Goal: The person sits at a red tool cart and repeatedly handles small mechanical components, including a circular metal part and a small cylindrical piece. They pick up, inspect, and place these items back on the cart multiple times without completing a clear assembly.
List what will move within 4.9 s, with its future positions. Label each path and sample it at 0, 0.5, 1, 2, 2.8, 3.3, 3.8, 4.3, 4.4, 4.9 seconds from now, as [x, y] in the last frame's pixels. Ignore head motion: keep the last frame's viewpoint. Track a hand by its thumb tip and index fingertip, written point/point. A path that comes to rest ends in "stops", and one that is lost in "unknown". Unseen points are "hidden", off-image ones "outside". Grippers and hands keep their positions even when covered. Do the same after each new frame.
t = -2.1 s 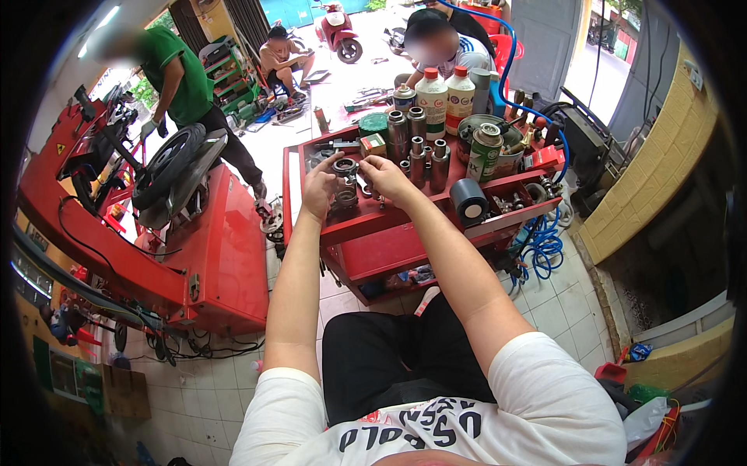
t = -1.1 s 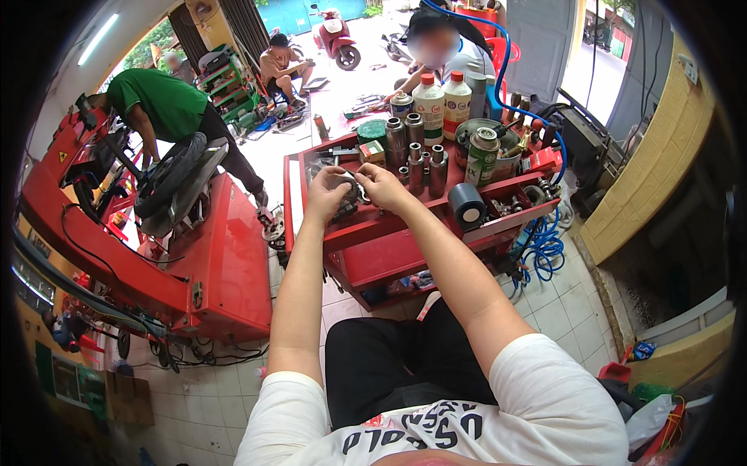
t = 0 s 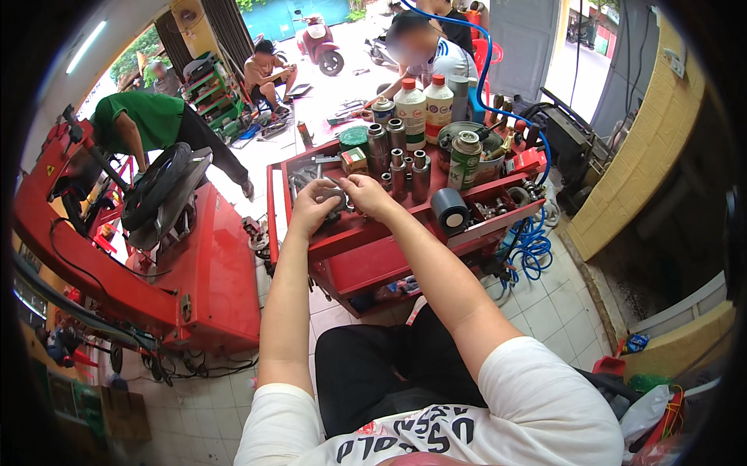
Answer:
small metal cylindrical pin: [335, 186] [336, 186] [340, 183] stops
left hand: [337, 199]/[334, 186] [332, 193]/[332, 184] [337, 187]/[335, 181] stops

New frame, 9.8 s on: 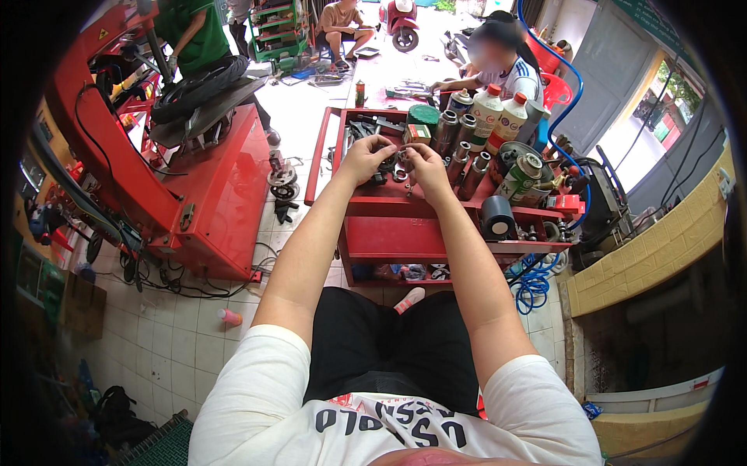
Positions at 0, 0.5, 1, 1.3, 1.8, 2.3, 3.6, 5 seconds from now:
left hand: [393, 148]/[393, 149] [394, 151]/[394, 151] [395, 152]/[394, 151] [397, 152]/[395, 151] [398, 152]/[396, 152] [399, 153]/[396, 152] [393, 168]/[394, 162] [393, 166]/[395, 159]

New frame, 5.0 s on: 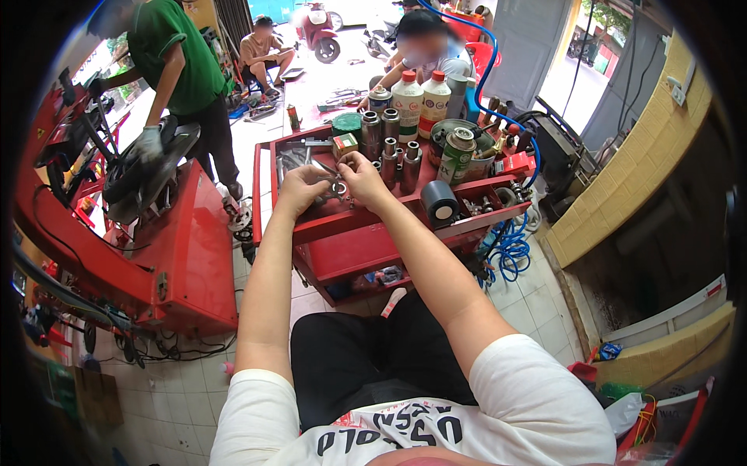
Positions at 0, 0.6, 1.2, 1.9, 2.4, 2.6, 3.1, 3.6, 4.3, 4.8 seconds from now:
small metal cylindrical pin: [335, 176] [333, 175] [333, 178] [338, 179] [335, 178] [338, 178] [351, 166] [343, 175] [331, 170] [334, 170]
left hand: [329, 184]/[329, 176] [326, 185]/[326, 178] [327, 185]/[326, 177] [330, 188]/[331, 178] [327, 186]/[328, 177] [327, 186]/[328, 179] [325, 181]/[325, 175] [317, 177]/[320, 169] [322, 181]/[331, 167] [320, 176]/[325, 161]
right hand: [339, 164]/[339, 164] [336, 166]/[336, 165] [335, 165]/[338, 168] [344, 170]/[339, 169] [340, 168]/[338, 171] [338, 167]/[339, 167] [354, 160]/[355, 159] [349, 173]/[351, 173] [332, 170]/[333, 171] [338, 169]/[341, 169]

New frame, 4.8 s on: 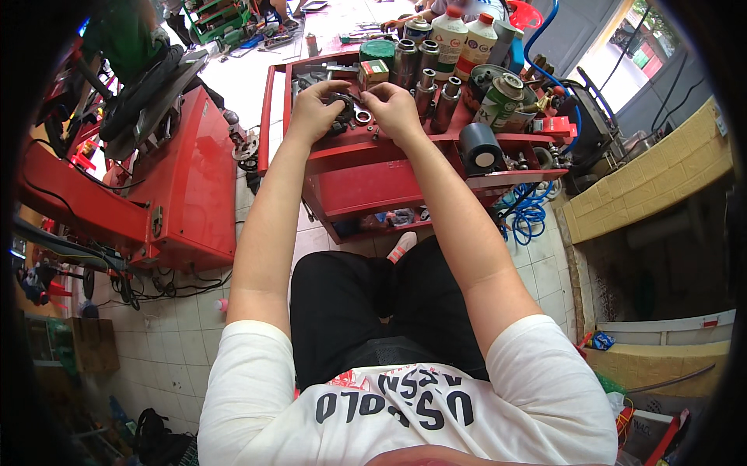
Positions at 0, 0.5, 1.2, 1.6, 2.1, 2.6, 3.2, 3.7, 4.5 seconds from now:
left hand: [341, 102]/[348, 86] [326, 95]/[334, 90] [340, 98]/[341, 88] stops
right hand: [362, 96]/[366, 97] [349, 101]/[352, 115] [353, 98]/[358, 102] [354, 96]/[357, 108] [356, 99]/[357, 102] stops

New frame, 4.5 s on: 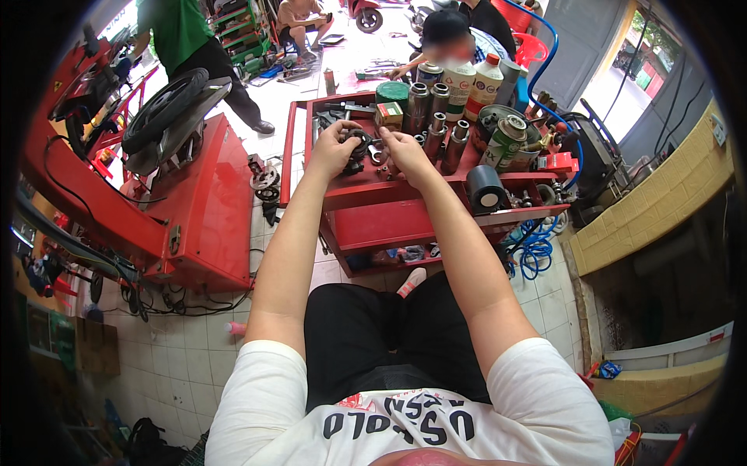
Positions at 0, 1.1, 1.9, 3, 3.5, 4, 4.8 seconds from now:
right hand: [377, 138]/[377, 143] [377, 131]/[376, 143] [380, 136]/[383, 136] [383, 133]/[385, 130] [383, 132]/[386, 129] [386, 132]/[386, 127] [379, 136]/[381, 132]

